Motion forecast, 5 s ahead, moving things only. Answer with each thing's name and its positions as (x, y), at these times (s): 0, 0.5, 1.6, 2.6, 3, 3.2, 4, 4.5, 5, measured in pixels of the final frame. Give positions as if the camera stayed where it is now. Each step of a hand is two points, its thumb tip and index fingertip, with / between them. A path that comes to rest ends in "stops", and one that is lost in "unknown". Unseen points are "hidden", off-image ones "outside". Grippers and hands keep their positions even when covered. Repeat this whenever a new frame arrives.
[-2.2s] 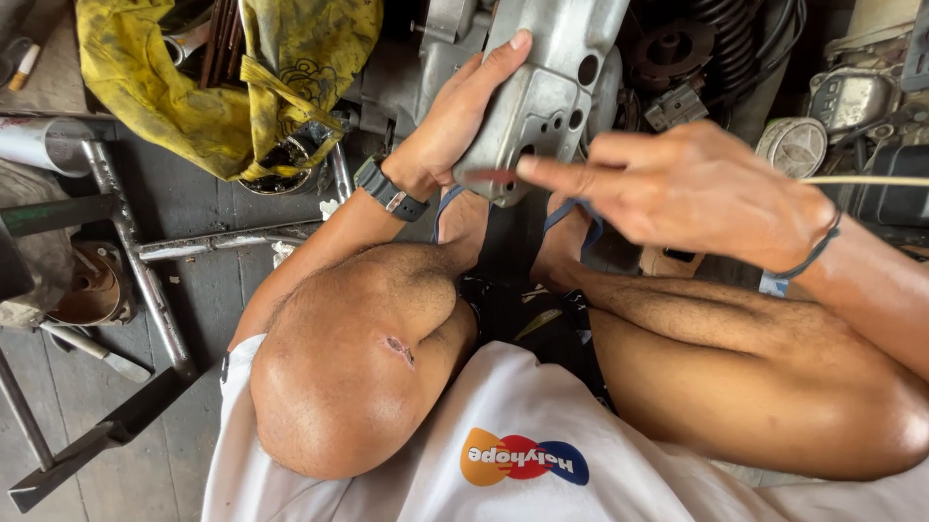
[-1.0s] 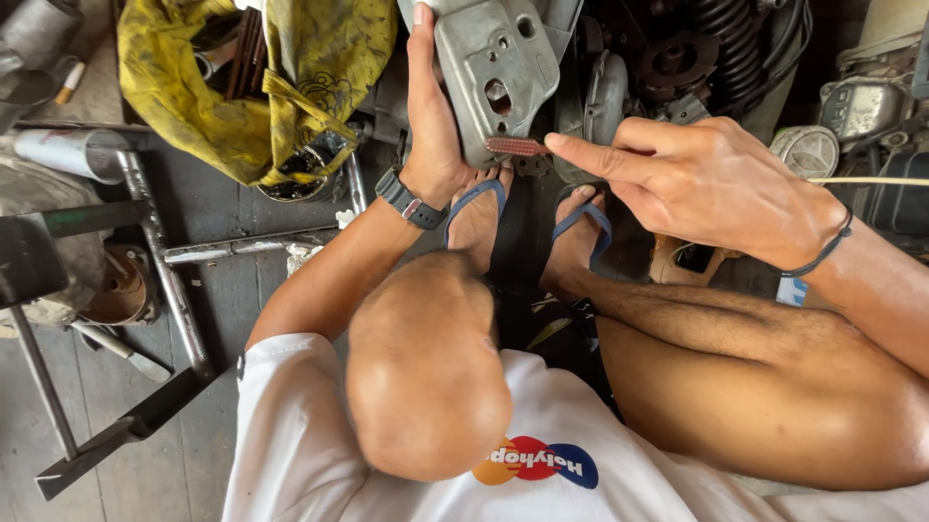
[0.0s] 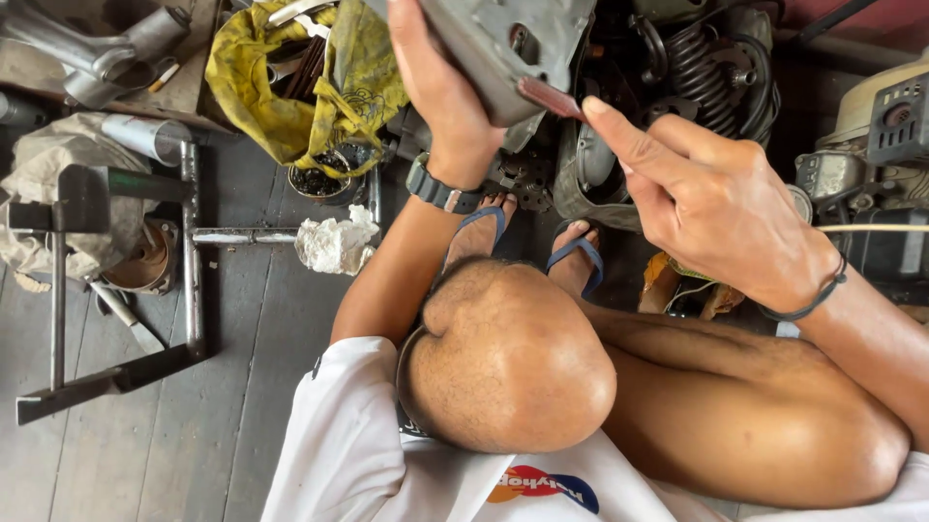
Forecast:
silver metal engine housing: (501, 36) outside outside (568, 2) (598, 27) (611, 36) (590, 28) (590, 29) (598, 26)
red-handled wire brush: (598, 122) (587, 50) outside outside (625, 110) (623, 101) (606, 81) (686, 26) (657, 65)
left hand: (404, 19)/outside outside outside (499, 12)/(545, 16) (537, 38)/(579, 48) (535, 35)/(582, 31) (504, 76)/(555, 39) (483, 58)/(567, 7) (513, 67)/(586, 4)
right hand: (641, 158)/(590, 102) (626, 114)/(581, 30) (597, 0)/outside outside (618, 129)/(543, 38) (616, 103)/(556, 33) (552, 136)/outside outside (655, 6)/(685, 32)

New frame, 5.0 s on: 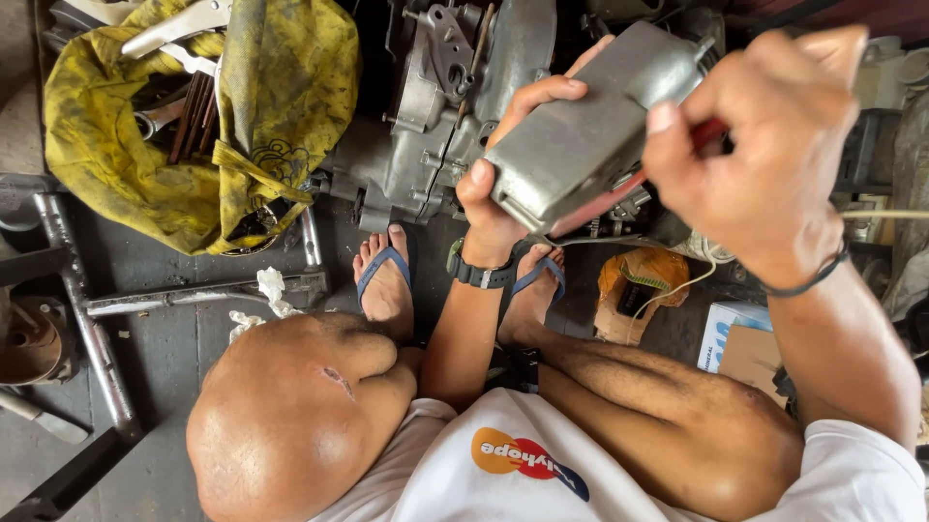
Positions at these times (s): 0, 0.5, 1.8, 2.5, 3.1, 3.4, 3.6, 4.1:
silver metal engine housing: (595, 128) (584, 114) (553, 98) (525, 91) (528, 93) (522, 90) (518, 92) (520, 99)
red-handled wire brush: (660, 167) (674, 111) (636, 147) (565, 226) (559, 236) (561, 233) (600, 147) (578, 215)
left hand: (486, 171)/(578, 93) (470, 185)/(560, 86) (437, 185)/(518, 73) (440, 196)/(486, 73) (430, 202)/(481, 80) (431, 206)/(476, 84) (440, 207)/(479, 85) (445, 212)/(481, 88)
right hand: (661, 95)/(697, 134) (682, 48)/(718, 87) (656, 119)/(667, 120) (596, 232)/(545, 197) (604, 245)/(538, 209) (611, 248)/(544, 208) (634, 195)/(574, 149) (628, 229)/(559, 187)

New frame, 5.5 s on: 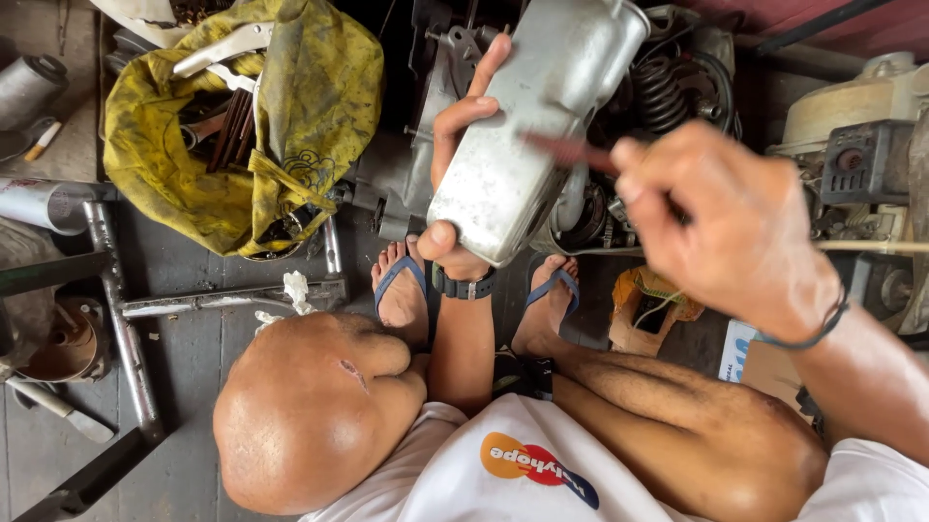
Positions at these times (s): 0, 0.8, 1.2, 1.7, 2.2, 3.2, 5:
silver metal engine housing: (537, 123) (542, 121) (539, 117) (522, 125) (534, 130) (532, 119) (576, 116)
red-handled wire brush: (617, 162) (639, 157) (594, 207) (598, 179) (650, 165) (576, 231) hidden
left hand: (462, 229)/(497, 112) (474, 229)/(503, 95) (459, 230)/(499, 98) (456, 231)/(485, 102) (474, 218)/(500, 81) (454, 216)/(503, 82) (483, 219)/(539, 86)
right hand: (625, 178)/(631, 166) (644, 173)/(652, 177) (624, 201)/(618, 197) (608, 195)/(614, 195) (667, 187)/(671, 154) (607, 235)/(601, 228) unknown

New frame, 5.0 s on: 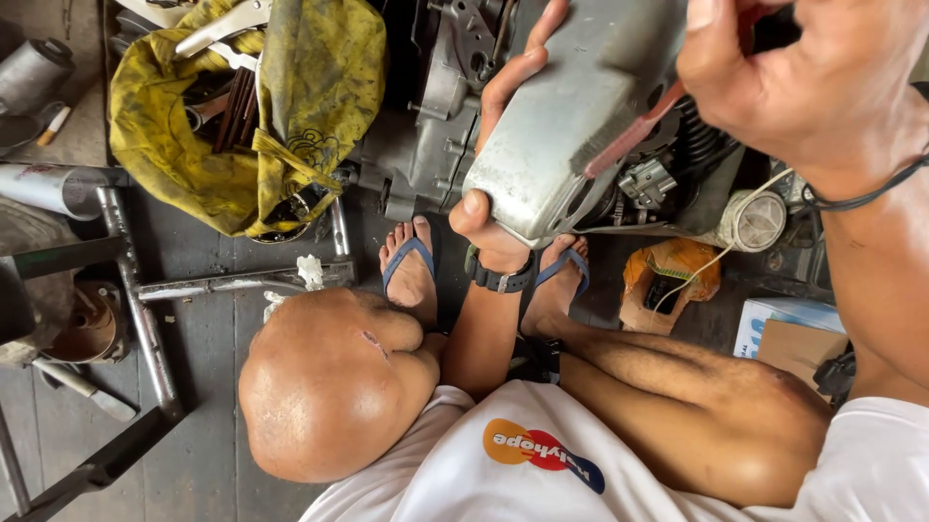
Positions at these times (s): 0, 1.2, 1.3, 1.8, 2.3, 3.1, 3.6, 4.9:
silver metal engine housing: (584, 94) (593, 99) (590, 101) (597, 103) (595, 108) stops
red-handled wire brush: hidden (658, 154) (668, 143) (654, 161) (652, 168) (630, 191) (680, 127) (619, 199)
left hand: (490, 203)/(544, 64) (512, 208)/(563, 66) (512, 206)/(565, 68) (510, 215)/(572, 73) (505, 215)/(568, 76) (499, 220)/(564, 79) (504, 216)/(567, 81) (496, 219)/(560, 80)

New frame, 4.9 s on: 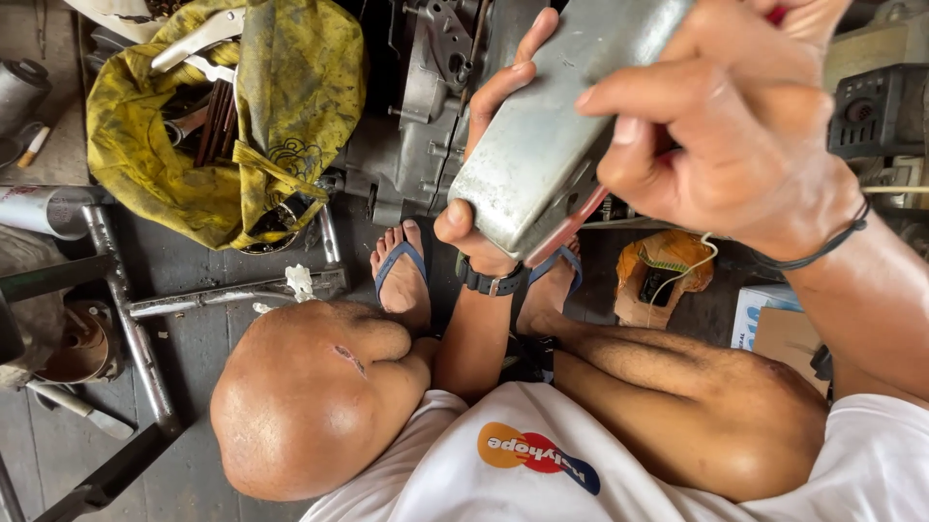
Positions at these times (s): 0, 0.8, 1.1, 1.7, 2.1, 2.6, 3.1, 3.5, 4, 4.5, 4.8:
silver metal engine housing: (566, 109) (566, 112) (566, 112) (569, 110) (568, 111) (578, 109) (568, 105) (572, 102) (559, 107) (584, 115) (580, 104)
red-handled wire brush: (598, 197) (597, 199) (595, 202) (657, 115) (668, 105) (656, 119) (650, 79) (635, 85) (592, 151) (606, 113) (646, 66)
left hand: (475, 221)/(532, 78) (474, 226)/(535, 86) (476, 226)/(534, 86) (477, 217)/(532, 84) (480, 216)/(530, 86) (476, 215)/(536, 78) (469, 205)/(529, 67) (466, 202)/(532, 60) (463, 204)/(534, 65) (476, 216)/(540, 68) (457, 202)/(522, 56)
right hand: (631, 80)/(608, 90) (619, 86)/(588, 99) (626, 89)/(601, 98) (700, 23)/(695, 27) (713, 10)/(733, 32) (707, 6)/(714, 27) outside outside/(717, 41) (621, 29)/(669, 65) outside/(703, 33) outside

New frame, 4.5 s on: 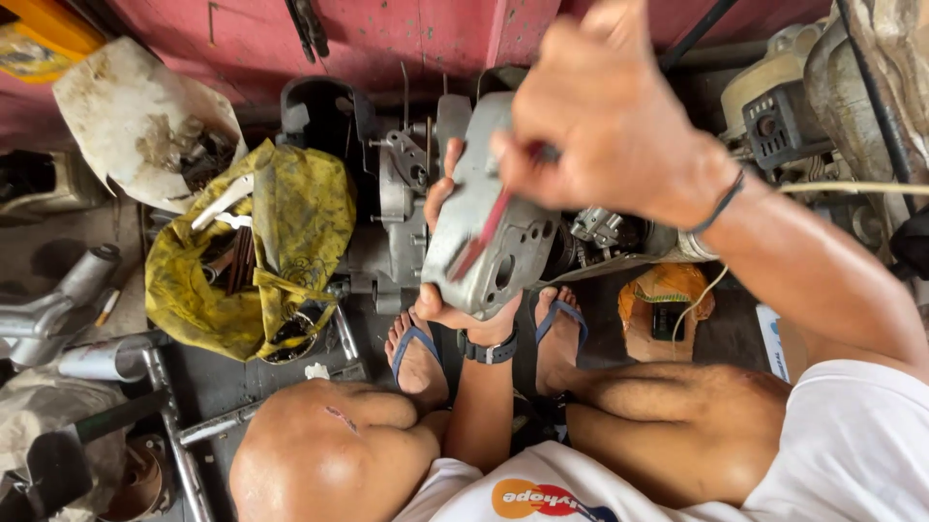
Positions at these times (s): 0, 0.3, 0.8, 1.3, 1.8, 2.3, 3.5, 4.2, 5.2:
silver metal engine housing: (493, 203) (485, 197) (474, 180) (482, 177) (477, 200) (482, 197) (471, 201) (476, 199) (464, 216)
red-handled wire brush: (502, 200) (516, 165) (524, 144) (530, 125) (524, 198) (537, 146) (512, 182) (532, 142) (494, 238)
left hand: (434, 292)/(451, 181) (415, 285)/(435, 177) (407, 273)/(421, 164) (407, 262)/(430, 154) (417, 281)/(445, 176) (420, 285)/(444, 178) (412, 290)/(434, 179) (422, 291)/(439, 179) (418, 297)/(443, 188)
right hand: (502, 114)/(545, 137) (511, 74)/(563, 106) unknown

